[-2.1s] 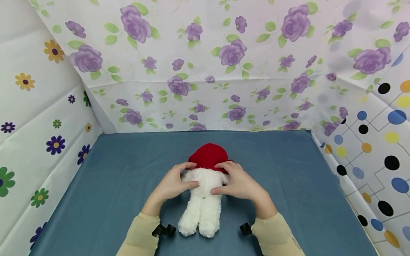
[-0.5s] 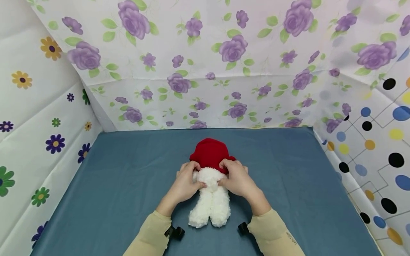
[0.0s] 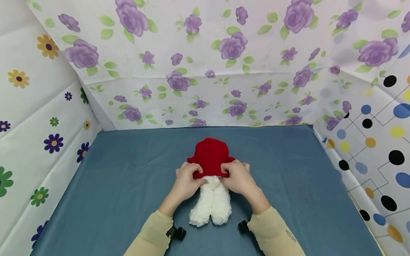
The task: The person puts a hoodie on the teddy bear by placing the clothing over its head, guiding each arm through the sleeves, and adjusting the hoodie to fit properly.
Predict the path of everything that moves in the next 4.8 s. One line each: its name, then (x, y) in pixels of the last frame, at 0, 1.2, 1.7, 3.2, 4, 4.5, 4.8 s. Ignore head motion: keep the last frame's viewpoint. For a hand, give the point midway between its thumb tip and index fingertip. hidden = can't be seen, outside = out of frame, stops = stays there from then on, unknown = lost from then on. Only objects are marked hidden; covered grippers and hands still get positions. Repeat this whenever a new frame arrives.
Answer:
left hand: (202, 177) (194, 175) (197, 180) (199, 187) (194, 178) (191, 182) (194, 185)

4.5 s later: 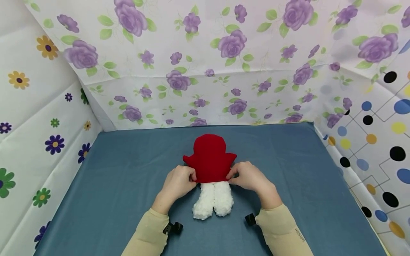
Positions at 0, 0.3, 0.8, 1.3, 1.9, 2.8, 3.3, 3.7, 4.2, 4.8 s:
left hand: (192, 181) (195, 184) (197, 178) (202, 147) (204, 153) (205, 156) (204, 163) (204, 156) stops
right hand: (225, 179) (223, 181) (225, 164) (211, 152) (211, 152) (213, 155) (210, 155) (211, 159) (211, 156) (212, 159)

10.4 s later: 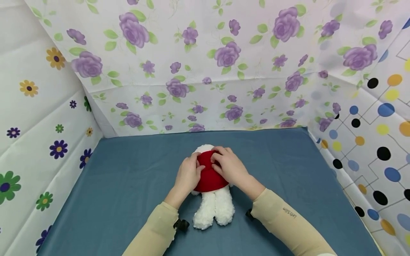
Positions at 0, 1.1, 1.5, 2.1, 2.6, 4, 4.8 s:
left hand: (200, 159) (201, 166) (201, 167) (186, 173) (198, 177) (199, 175) (195, 171)
right hand: (210, 164) (212, 165) (212, 165) (228, 153) (228, 154) (224, 159) (224, 158)

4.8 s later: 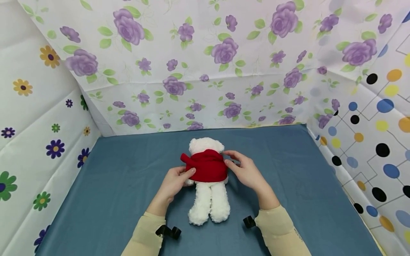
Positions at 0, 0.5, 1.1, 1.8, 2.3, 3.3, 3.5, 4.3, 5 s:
white teddy bear: (210, 188) (190, 190) (179, 188) (209, 181) (205, 182) (203, 184) (202, 185) (205, 184) (206, 185)
red hoodie: (207, 166) (195, 168) (183, 163) (212, 161) (207, 161) (208, 162) (208, 163) (212, 161) (213, 162)
left hand: (193, 170) (180, 163) (175, 161) (191, 166) (190, 168) (202, 166) (206, 159) (208, 162) (208, 165)
right hand: (222, 156) (221, 156) (218, 158) (229, 158) (220, 172) (212, 171) (211, 172) (212, 172) (214, 170)

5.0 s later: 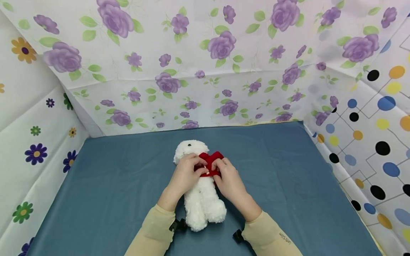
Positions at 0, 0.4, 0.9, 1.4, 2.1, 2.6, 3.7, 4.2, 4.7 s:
red hoodie: (210, 164) (213, 163) (210, 166) (213, 170) stops
right hand: (212, 171) (216, 166) (215, 167) (219, 160) (220, 171) (218, 176) (218, 171) (219, 164) (219, 166)

